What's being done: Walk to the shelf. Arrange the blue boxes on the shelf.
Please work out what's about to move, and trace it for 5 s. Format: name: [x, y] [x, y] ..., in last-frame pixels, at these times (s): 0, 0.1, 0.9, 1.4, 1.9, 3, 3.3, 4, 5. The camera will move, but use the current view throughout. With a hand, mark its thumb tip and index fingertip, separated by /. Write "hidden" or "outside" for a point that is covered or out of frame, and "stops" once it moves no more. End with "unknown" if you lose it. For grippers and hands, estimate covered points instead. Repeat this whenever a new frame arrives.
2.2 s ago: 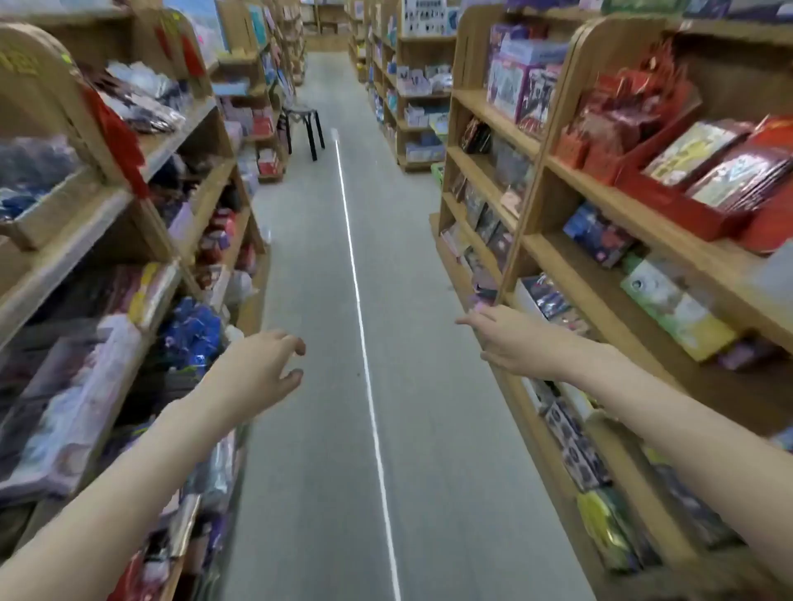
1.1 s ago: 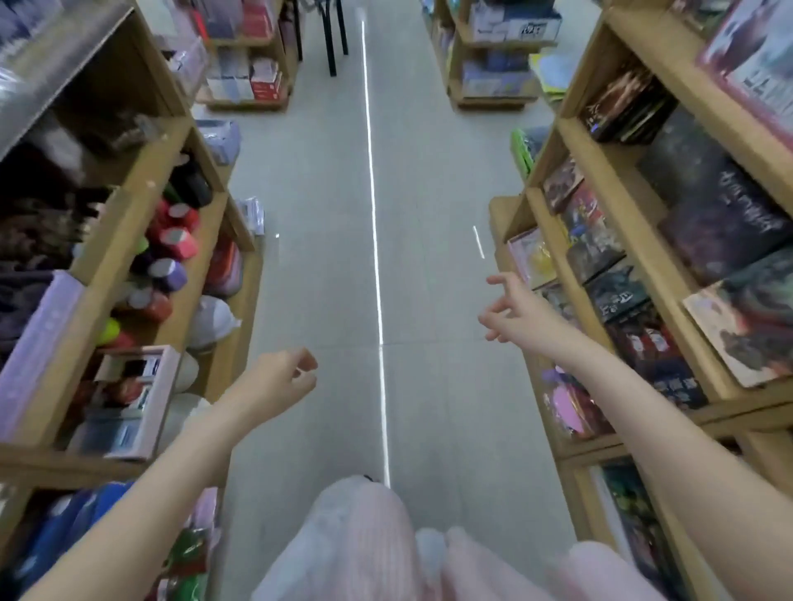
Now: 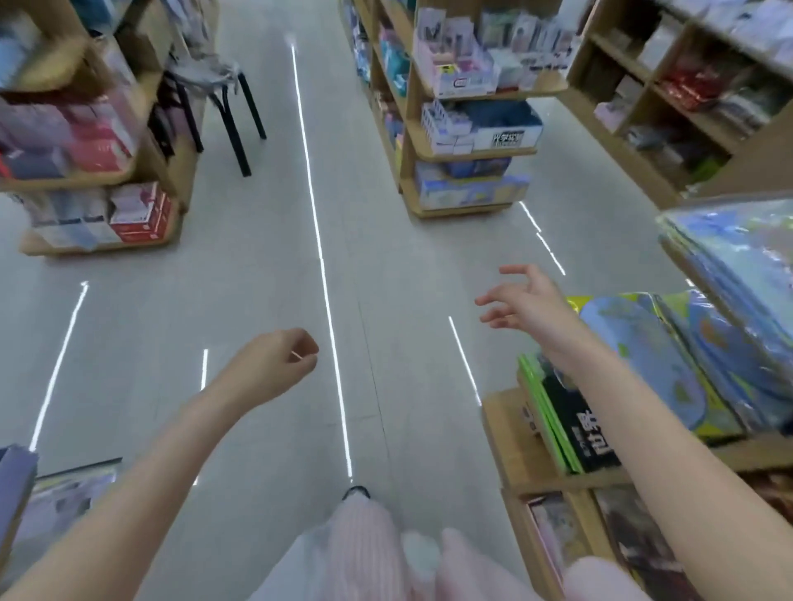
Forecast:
left hand: [312, 357]/[317, 355] [315, 279]/[320, 278] [295, 25]/[296, 29] outside outside outside outside outside outside
right hand: [489, 292]/[497, 271] [472, 226]/[479, 209] outside outside outside outside outside outside outside

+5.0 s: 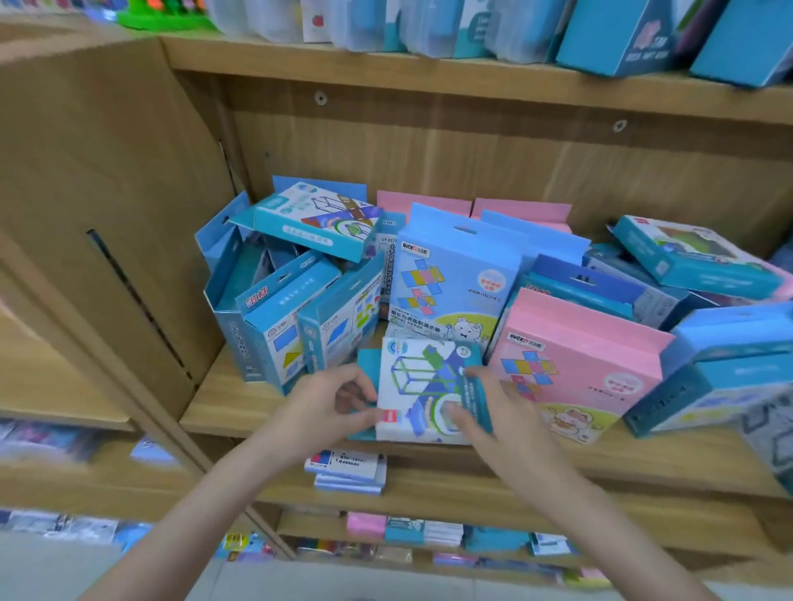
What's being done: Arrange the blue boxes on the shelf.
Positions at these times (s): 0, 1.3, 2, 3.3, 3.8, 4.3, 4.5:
teal box with cube frame picture: [425, 390] [506, 388] [471, 335] [350, 303] stops
blue box with parallelogram frames: hidden [412, 375] [392, 403] [296, 363] [380, 393] [432, 364] [441, 367]
teal box with yellow triangles: [344, 315] [344, 315] [344, 315] [344, 315] [344, 315] [337, 322] [322, 330]
teal box with yellow triangles: [285, 320] [285, 320] [285, 320] [285, 320] [285, 320] [289, 278] [268, 277]
left hand: [384, 416]/[373, 405] [371, 421]/[391, 375] [349, 453]/[377, 395] [262, 405]/[255, 361] [277, 413]/[283, 376] [299, 316]/[292, 314] [274, 321]/[265, 318]
right hand: [450, 397]/[460, 366] [539, 431]/[548, 407] [482, 375]/[514, 362] [391, 394]/[394, 356] [446, 362]/[430, 349] [474, 322]/[463, 305] [483, 329]/[468, 316]

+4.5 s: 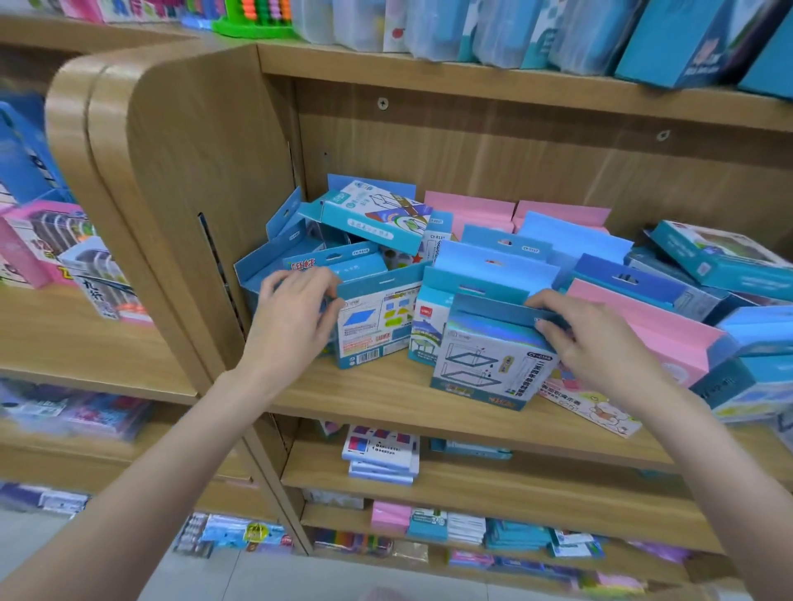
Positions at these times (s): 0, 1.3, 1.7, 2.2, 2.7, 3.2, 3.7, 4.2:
blue box with parallelogram frames: [496, 353] [474, 348] [494, 351] [537, 333] stops
teal box with yellow triangles: [378, 317] [402, 340] [408, 347] [386, 337] [405, 356] [411, 357] [380, 327] [374, 313]
teal box with yellow triangles: [341, 264] [324, 279] [324, 279] [340, 265] [338, 294] [362, 301] [379, 258] [382, 257]
left hand: [340, 306]/[334, 302] [421, 359]/[426, 332] [393, 355]/[430, 278] [334, 316]/[332, 261] [302, 298]/[310, 241] [324, 303]/[342, 255] [330, 270]/[342, 233] [353, 338]/[337, 268]
right hand: [537, 319]/[522, 307] [508, 321]/[494, 305] [536, 328]/[534, 321] [412, 346]/[436, 278] [440, 359]/[440, 321] [449, 355]/[444, 316] [418, 336]/[432, 292] [464, 326]/[484, 273]

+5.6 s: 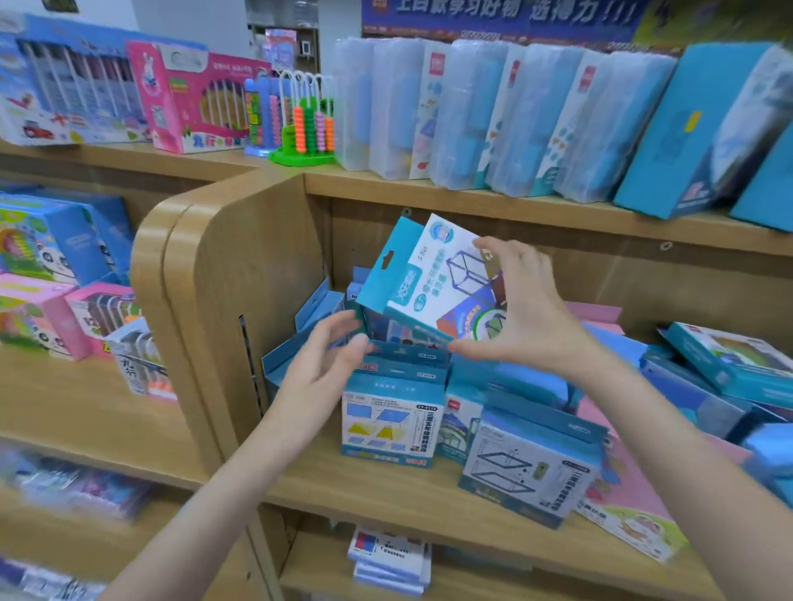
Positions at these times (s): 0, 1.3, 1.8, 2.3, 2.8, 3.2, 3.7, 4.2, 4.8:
blue box with parallelogram frames: [530, 461] [597, 540] [571, 529] [449, 474] [344, 441] [343, 432] [329, 431] [332, 427] [330, 419]
teal box with yellow triangles: [392, 415] [392, 415] [392, 415] [392, 415] [392, 415] [392, 415] [395, 409] [406, 411] [419, 396]
teal box with yellow triangles: [406, 357] [406, 357] [406, 357] [406, 357] [406, 357] [380, 351] [387, 353] [401, 352] [420, 345]
teal box with cube frame picture: [436, 283] [500, 472] [504, 442] [502, 453] stops
blue box with parallelogram frames: [287, 362] [287, 362] [287, 362] [318, 395] [327, 360] [313, 351] [311, 351] [335, 356] [341, 358]
left hand: [371, 334]/[369, 312] [492, 455]/[471, 420] [465, 460]/[476, 387] [301, 377]/[322, 335] [290, 370]/[330, 338] [340, 425]/[314, 362] [338, 409]/[316, 353] [337, 405]/[327, 355] [329, 402]/[330, 325]
right hand: [444, 344]/[471, 242] [606, 486]/[617, 504] [574, 469]/[574, 480] [468, 430]/[472, 433] [365, 401]/[370, 398] [360, 343]/[372, 344] [407, 410]/[386, 338] [424, 404]/[404, 332] [417, 352]/[421, 309]

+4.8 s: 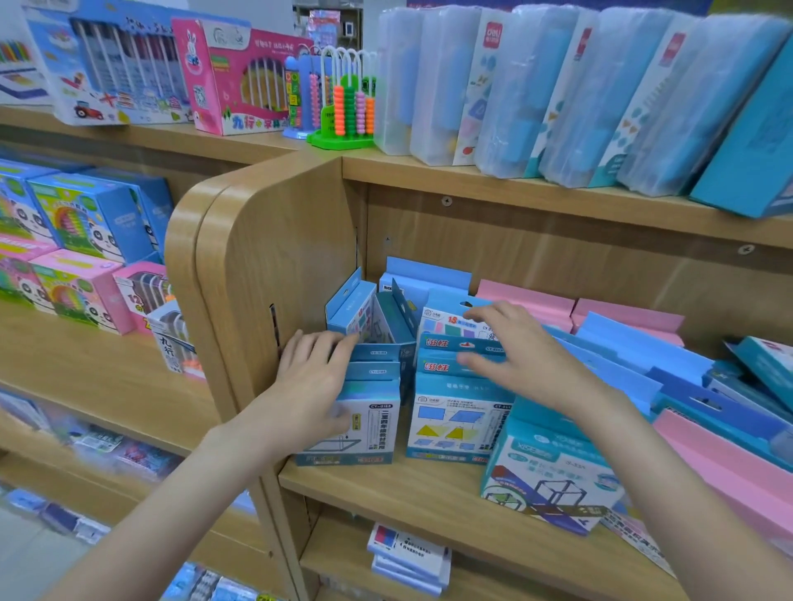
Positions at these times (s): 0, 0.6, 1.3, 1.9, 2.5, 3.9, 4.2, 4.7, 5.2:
teal box with yellow triangles: [456, 409] [464, 373] stops
blue box with parallelogram frames: [396, 316] [402, 322] [396, 288] [378, 330] stops
light blue box with colourful shapes: [353, 306] [353, 306] [353, 306] [353, 306] [372, 304] [440, 438] stops
large light blue box with cube net picture: [424, 281] [424, 281] [424, 281] [424, 281] [424, 281] [424, 281] [424, 281] [424, 281] [413, 295]
left hand: [356, 397]/[361, 317] [350, 408]/[366, 339] [322, 432]/[345, 354] [345, 470]/[346, 359] [357, 422]/[371, 340] [348, 430]/[356, 340] [356, 410]/[364, 338] [363, 362]/[368, 322] [353, 358]/[359, 339]
right hand: [452, 352]/[458, 306] [426, 301]/[422, 291] [456, 264]/[447, 250] [413, 286]/[394, 291] [374, 286]/[373, 281] [465, 396]/[468, 403] [463, 401]/[464, 398] [459, 301]/[456, 290] [457, 281]/[446, 281]

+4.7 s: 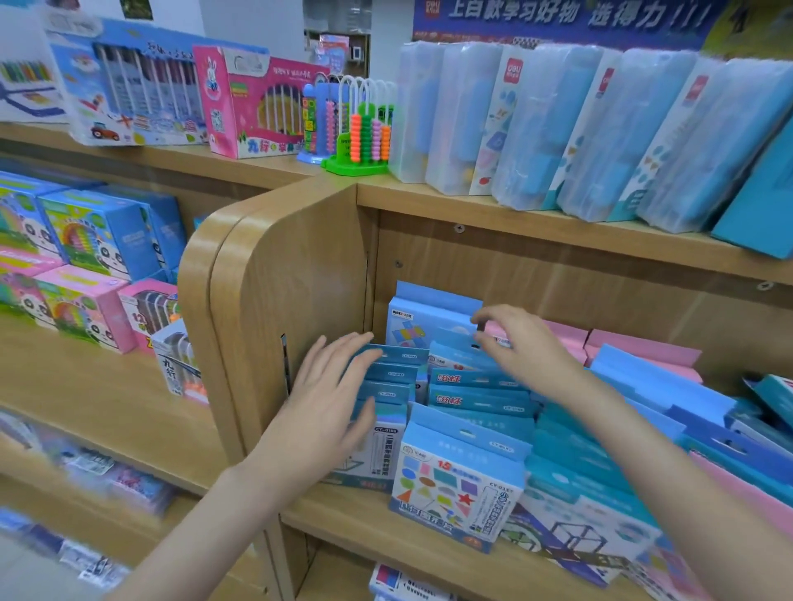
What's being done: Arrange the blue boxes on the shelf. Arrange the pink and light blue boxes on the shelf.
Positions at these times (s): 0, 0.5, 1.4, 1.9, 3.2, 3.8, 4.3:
pink box with rabbit cartoon: [737, 527] [737, 527] [737, 527] [737, 527] outside outside outside
large light blue box with cube net picture: [430, 316] [423, 322] [491, 275] [513, 278] [419, 323] stops
left hand: [374, 395]/[379, 351] [363, 388]/[368, 368] [358, 391]/[368, 361] [371, 394]/[368, 361] [711, 538]/[725, 477] outside outside
right hand: [473, 331]/[469, 319] [468, 308]/[456, 307] [561, 278]/[552, 276] [599, 280]/[590, 267] outside outside outside

